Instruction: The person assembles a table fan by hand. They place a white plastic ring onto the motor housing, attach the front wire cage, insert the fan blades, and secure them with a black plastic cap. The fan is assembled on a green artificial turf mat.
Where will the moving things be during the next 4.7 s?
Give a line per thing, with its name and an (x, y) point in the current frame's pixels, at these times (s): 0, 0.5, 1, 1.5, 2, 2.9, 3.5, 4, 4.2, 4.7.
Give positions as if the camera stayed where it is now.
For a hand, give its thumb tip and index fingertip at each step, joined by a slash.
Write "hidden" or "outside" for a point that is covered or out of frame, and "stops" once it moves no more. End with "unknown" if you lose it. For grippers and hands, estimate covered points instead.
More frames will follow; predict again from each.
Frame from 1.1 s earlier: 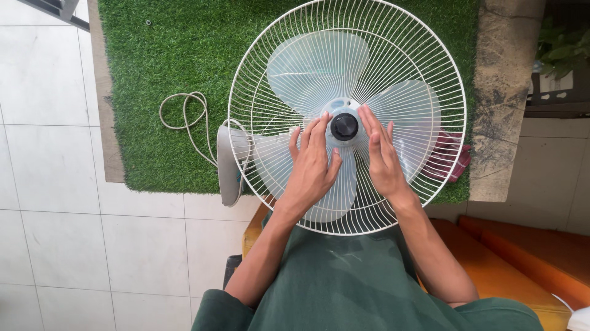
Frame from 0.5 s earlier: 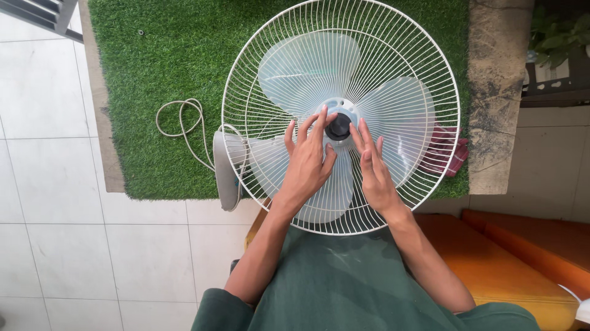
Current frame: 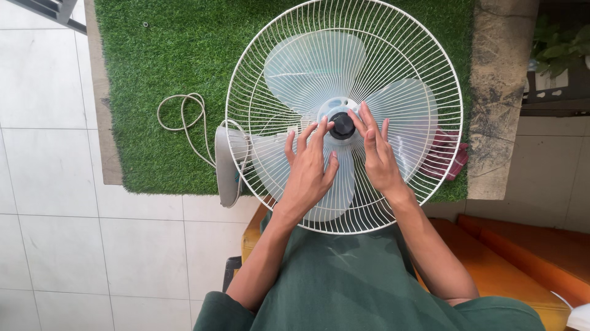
left hand: (334, 155)/(322, 118) (334, 141)/(339, 105) (332, 143)/(335, 105) (328, 152)/(324, 113) (333, 144)/(340, 105) (326, 156)/(324, 116) (333, 138)/(339, 105) (330, 141)/(332, 107) (328, 147)/(327, 113) (331, 145)/(327, 111)
right hand: (373, 131)/(362, 103) (379, 152)/(369, 120) (376, 150)/(368, 118) (369, 136)/(359, 107) (376, 161)/(366, 128) (371, 135)/(362, 105) (380, 157)/(370, 125) (378, 150)/(370, 118) (377, 140)/(366, 109) (378, 139)/(362, 109)

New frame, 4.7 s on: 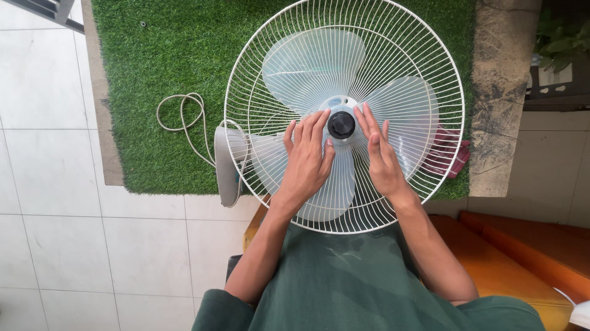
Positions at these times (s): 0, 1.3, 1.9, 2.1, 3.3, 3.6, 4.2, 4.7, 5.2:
left hand: (330, 143)/(326, 109) (332, 141)/(329, 108) (327, 142)/(335, 111) (326, 141)/(333, 116) (349, 139)/(341, 114) (351, 138)/(339, 114) (355, 134)/(335, 116) (354, 133)/(335, 116) (356, 130)/(338, 99)
right hand: (377, 137)/(361, 107) (379, 141)/(364, 112) (373, 151)/(365, 118) (372, 150)/(366, 116) (343, 153)/(357, 113) (342, 151)/(356, 112) (343, 152)/(356, 112) (341, 153)/(356, 112) (366, 141)/(380, 99)

